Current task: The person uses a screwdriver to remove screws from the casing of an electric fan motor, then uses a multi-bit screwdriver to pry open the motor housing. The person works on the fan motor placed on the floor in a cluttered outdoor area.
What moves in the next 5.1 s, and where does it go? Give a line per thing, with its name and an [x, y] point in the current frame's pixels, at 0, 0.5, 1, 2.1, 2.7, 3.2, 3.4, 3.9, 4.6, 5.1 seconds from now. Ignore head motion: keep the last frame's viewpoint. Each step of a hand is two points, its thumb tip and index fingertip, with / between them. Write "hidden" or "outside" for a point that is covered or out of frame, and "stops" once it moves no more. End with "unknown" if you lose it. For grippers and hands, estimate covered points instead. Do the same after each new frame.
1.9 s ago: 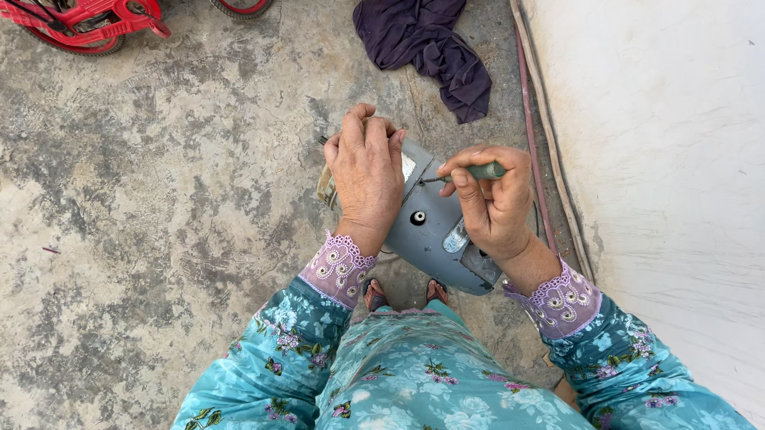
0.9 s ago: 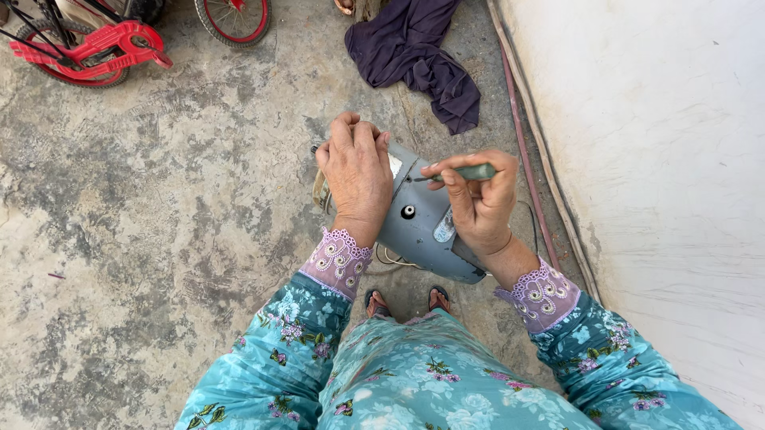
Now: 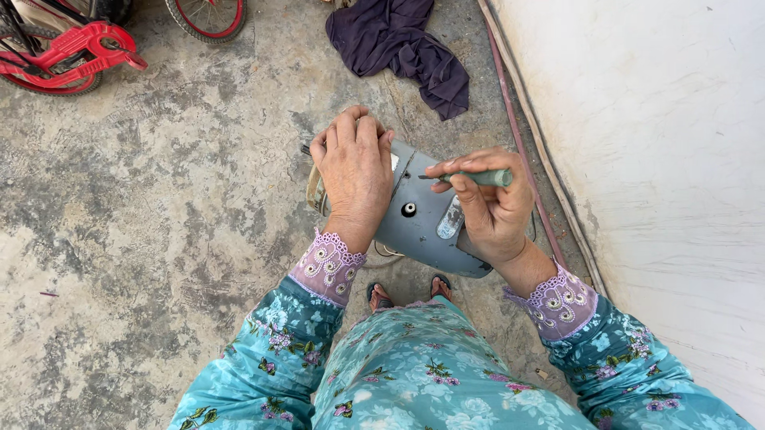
grey fan motor housing: [408, 209] [407, 211] [398, 212] [391, 205] stops
small green screwdriver: [472, 178] [475, 159] [463, 160] [456, 155] [435, 147] [421, 139] [414, 134] [405, 135] stops
small dark screw: [408, 176] [406, 182] [397, 181] [389, 175] [391, 173] stops
left hand: [391, 134]/[378, 130] [405, 181]/[407, 175] [395, 185]/[367, 113] [386, 181]/[356, 103] [390, 179]/[349, 98] [393, 175]/[345, 93] [393, 176]/[346, 94] stops
right hand: [454, 181]/[467, 165] [459, 163]/[473, 146] [444, 165]/[457, 146] [439, 158]/[449, 143] [418, 153]/[437, 130] [397, 151]/[412, 103] [408, 146]/[402, 97] [398, 153]/[390, 108] [399, 158]/[395, 110] [394, 159]/[387, 106]

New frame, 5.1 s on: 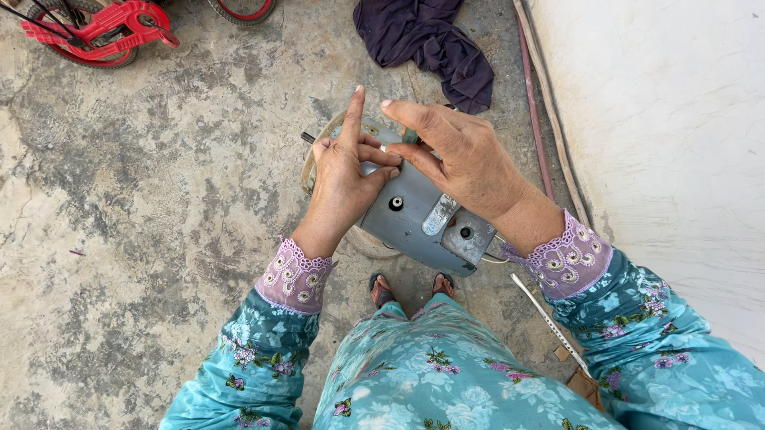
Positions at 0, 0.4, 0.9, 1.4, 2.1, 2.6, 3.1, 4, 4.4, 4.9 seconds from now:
grey fan motor housing: [394, 201] [395, 200] [396, 198] [399, 198] [366, 186] [352, 180] [347, 176] [360, 186] [366, 154] [366, 154]
small green screwdriver: [409, 139] [407, 136] [401, 135] [431, 128] [383, 99] [364, 106] [362, 104] [360, 112] [329, 173] [338, 172]
left hand: [397, 170]/[357, 89] [394, 169]/[355, 88] [391, 168]/[355, 87] [391, 162]/[348, 77] [334, 185]/[297, 161] [321, 181]/[281, 165] [326, 172]/[290, 154] [322, 174]/[316, 161] [333, 181]/[328, 162] [342, 178]/[319, 156]
right hand: [394, 156]/[387, 102] [400, 152]/[388, 102] [396, 151]/[388, 107] [418, 135]/[429, 81] [382, 110]/[376, 83] [361, 116]/[359, 110] [365, 115]/[360, 114] [367, 120]/[349, 96] [340, 185]/[334, 174] [344, 189]/[333, 171]

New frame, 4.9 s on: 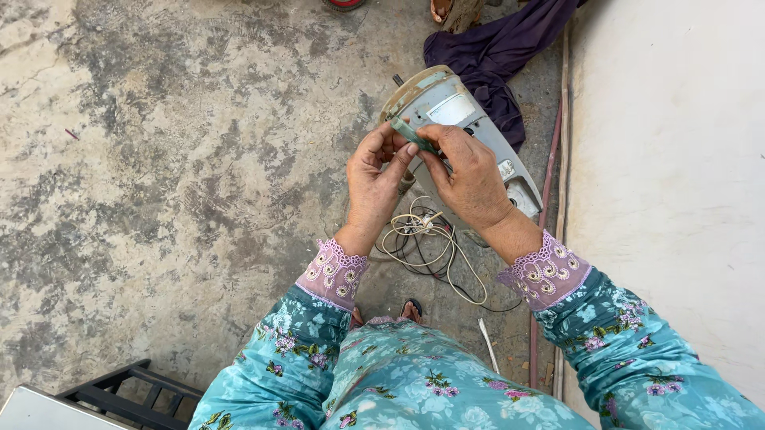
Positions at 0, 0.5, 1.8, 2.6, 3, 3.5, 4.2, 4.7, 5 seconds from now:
grey fan motor housing: [464, 129] [464, 129] [460, 332] [475, 374] stops
small green screwdriver: [417, 139] [447, 156] outside outside outside outside outside outside outside
small dark screw: hidden hidden hidden [371, 422] outside outside outside outside outside
left hand: [414, 148]/[402, 120] [445, 168]/[446, 146] [523, 302]/[522, 295] outside outside outside outside outside outside
right hand: [420, 153]/[421, 132] [448, 177]/[462, 145] outside outside outside outside outside outside outside

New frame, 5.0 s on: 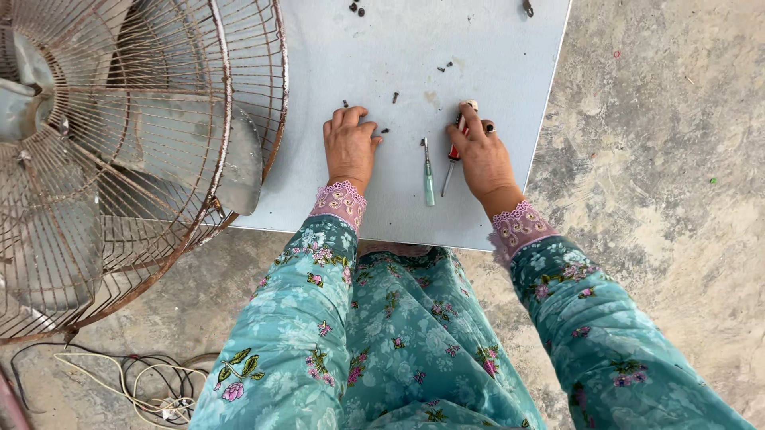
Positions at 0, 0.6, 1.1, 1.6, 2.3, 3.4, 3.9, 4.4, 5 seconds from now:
red and black flag-pattern screwdriver: [455, 150] [419, 170] [256, 235] [39, 425] outside outside outside outside outside
left hand: [380, 142]/[375, 131] [339, 217]/[334, 209] outside outside outside outside outside outside outside
right hand: [470, 147]/[454, 128] [419, 181]/[415, 166] [236, 308]/[231, 290] outside outside outside outside outside outside

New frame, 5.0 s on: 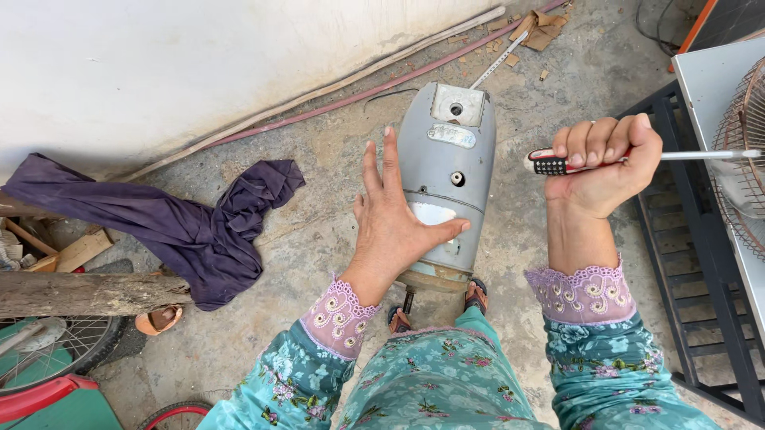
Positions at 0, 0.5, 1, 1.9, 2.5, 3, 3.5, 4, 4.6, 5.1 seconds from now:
grey fan motor housing: [445, 185] [453, 173] [455, 160] [454, 131] [457, 135] [451, 141] [451, 141] [452, 133] [449, 130] [448, 137]
red and black flag-pattern screwdriver: [622, 159] [603, 139] [600, 60] [441, 38] [480, 23] [456, 47] [456, 53] [476, 25] [472, 36] [488, 42]
left hand: [466, 231]/[383, 130] [460, 231]/[382, 127] [463, 224]/[384, 124] [478, 203]/[395, 113] [475, 203]/[398, 112] [476, 203]/[401, 112] [475, 200]/[389, 114] [480, 209]/[392, 126] [485, 210]/[397, 120] [478, 212]/[399, 124]
right hand: [649, 116]/[615, 157] [622, 98]/[596, 133] [601, 15]/[592, 65] outside/[434, 21] outside/[463, 33] outside/[458, 37] [458, 4]/[460, 44] outside/[480, 9] outside/[474, 21] outside/[489, 23]

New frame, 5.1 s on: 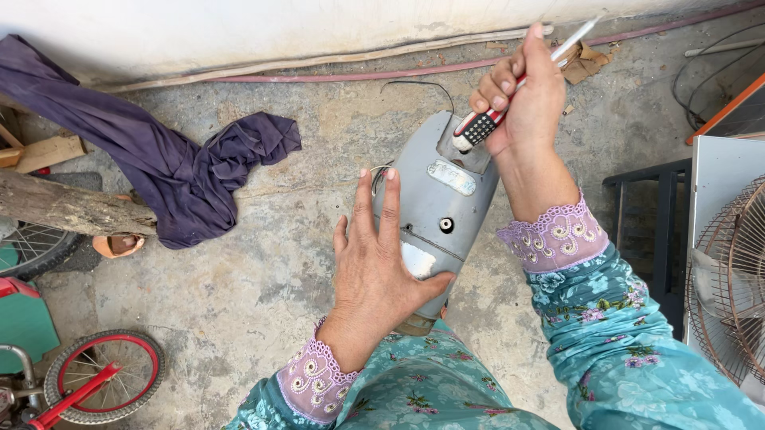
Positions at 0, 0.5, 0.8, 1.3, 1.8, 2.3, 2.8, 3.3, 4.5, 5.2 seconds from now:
grey fan motor housing: [436, 219] [419, 220] [425, 223] [432, 222] [434, 233] [418, 235] [426, 242] [447, 237] [453, 234] [423, 233]
red and black flag-pattern screwdriver: [516, 91] [545, 78] [508, 89] [499, 68] [504, 73] [517, 87] [520, 90] [543, 105] [543, 133] [429, 108]
left hand: [452, 283]/[388, 169] [446, 294]/[387, 180] [441, 286]/[393, 173] [444, 289]/[412, 177] [428, 305]/[428, 184] [426, 305]/[417, 181] [432, 305]/[413, 185] [447, 306]/[399, 178] [458, 291]/[406, 174] [427, 266]/[366, 170]
right hand: [547, 28]/[524, 70] [576, 22]/[554, 55] [520, 47]/[511, 80] [513, 11]/[503, 49] [517, 14]/[505, 54] [547, 28]/[528, 65] [546, 32]/[527, 71] [564, 40]/[539, 97] [554, 74]/[534, 133] [411, 61]/[419, 114]

